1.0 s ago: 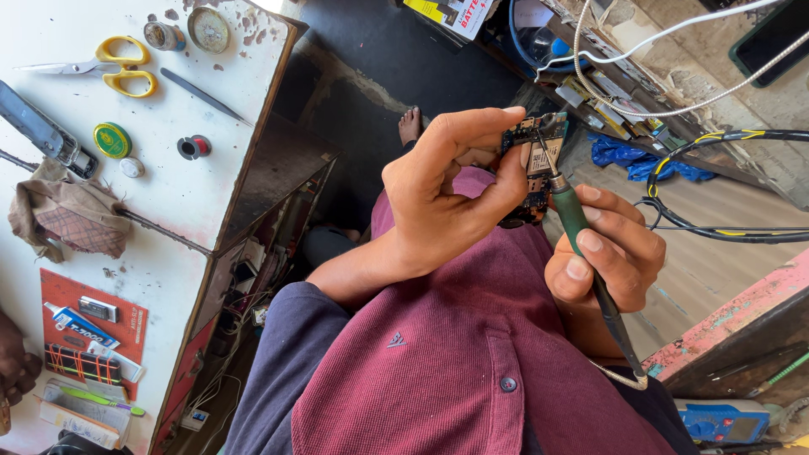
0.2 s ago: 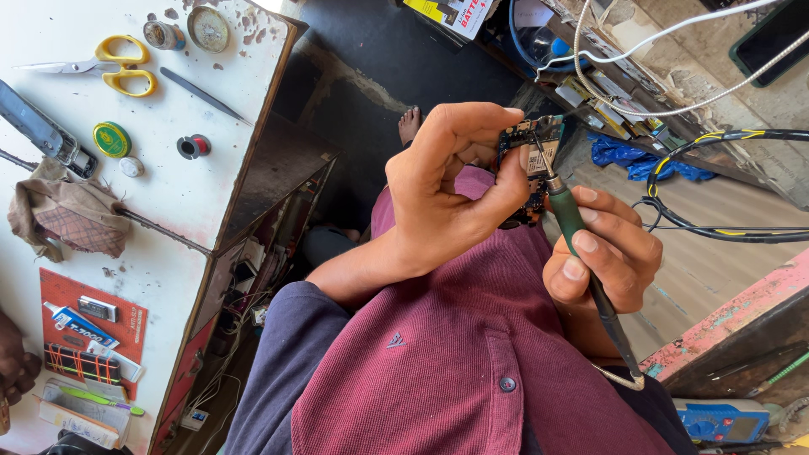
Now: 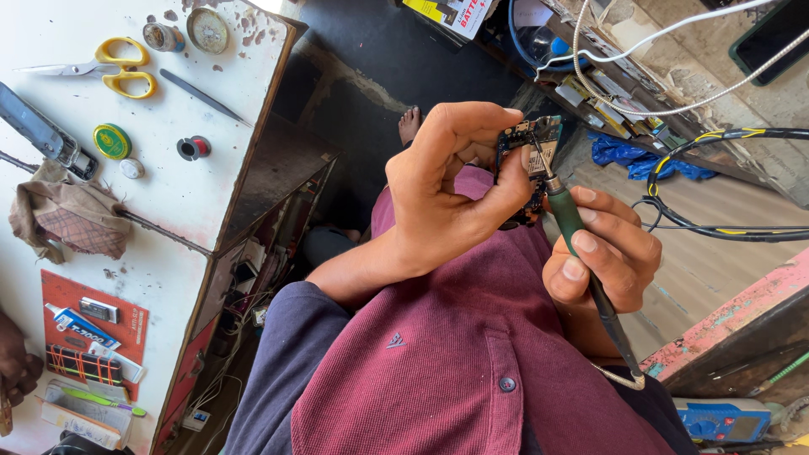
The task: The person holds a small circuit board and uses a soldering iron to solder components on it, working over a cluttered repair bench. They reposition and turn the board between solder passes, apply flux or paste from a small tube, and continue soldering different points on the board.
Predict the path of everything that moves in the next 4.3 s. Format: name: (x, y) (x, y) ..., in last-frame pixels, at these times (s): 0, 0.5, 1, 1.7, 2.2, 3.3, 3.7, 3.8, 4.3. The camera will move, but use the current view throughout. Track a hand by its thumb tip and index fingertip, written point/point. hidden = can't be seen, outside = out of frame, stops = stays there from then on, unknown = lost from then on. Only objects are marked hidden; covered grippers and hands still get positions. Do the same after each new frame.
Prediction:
small blue circuit board: (535, 172) (534, 174) (536, 176) (534, 177) (537, 188) (581, 234) (580, 231) stops
green and black soldering iron: (579, 246) (580, 251) (579, 253) (578, 254) (695, 259) (713, 211) (707, 209) (706, 209) (703, 199)
left hand: (526, 152)/(507, 119) (522, 150)/(513, 120) (522, 152)/(513, 123) (520, 153)/(514, 115) (528, 167)/(522, 130) (558, 224)/(557, 178) (560, 225)/(556, 203) (566, 228)/(562, 208) (565, 217)/(563, 178)
right hand: (580, 261)/(588, 232) (580, 261)/(587, 236) (580, 265)/(587, 239) (578, 267)/(585, 241) (670, 312)/(694, 267) (595, 237)/(681, 222) (594, 233)/(678, 219) (593, 232)/(676, 219) (594, 228)/(673, 212)

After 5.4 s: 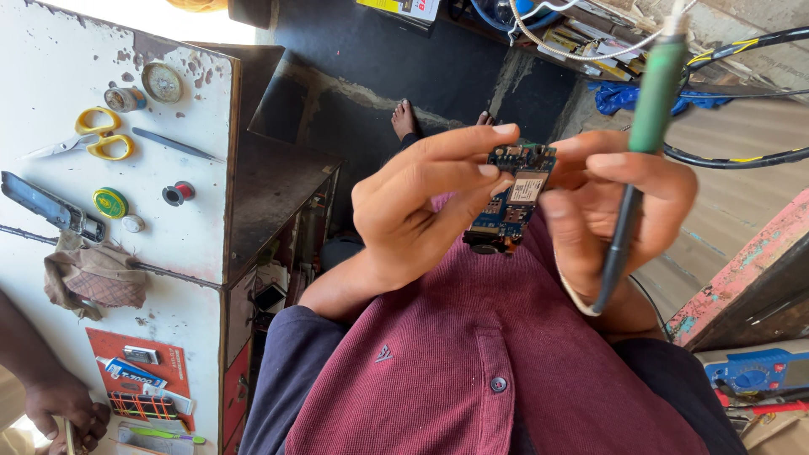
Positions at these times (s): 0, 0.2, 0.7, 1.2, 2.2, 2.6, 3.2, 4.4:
small blue circuit board: (513, 198) (511, 196) (525, 206) (526, 207) (529, 199) (529, 202) stops
green and black soldering iron: (646, 142) (702, 183) (747, 267) (715, 265) (699, 261) (697, 264) (700, 270) (703, 272)
left hand: (498, 181)/(482, 170) (503, 185)/(486, 173) (516, 197)/(497, 195) (521, 195)/(487, 204) (524, 188)/(487, 202) (521, 190)/(491, 203) (526, 196)/(489, 204) (525, 197)/(487, 208)
right hand: (567, 195)/(628, 164) (663, 244)/(713, 185) outside/(754, 239) (797, 356)/(725, 247) (779, 362)/(715, 244) (785, 371)/(713, 246) (777, 371)/(713, 251) (782, 372)/(721, 258)

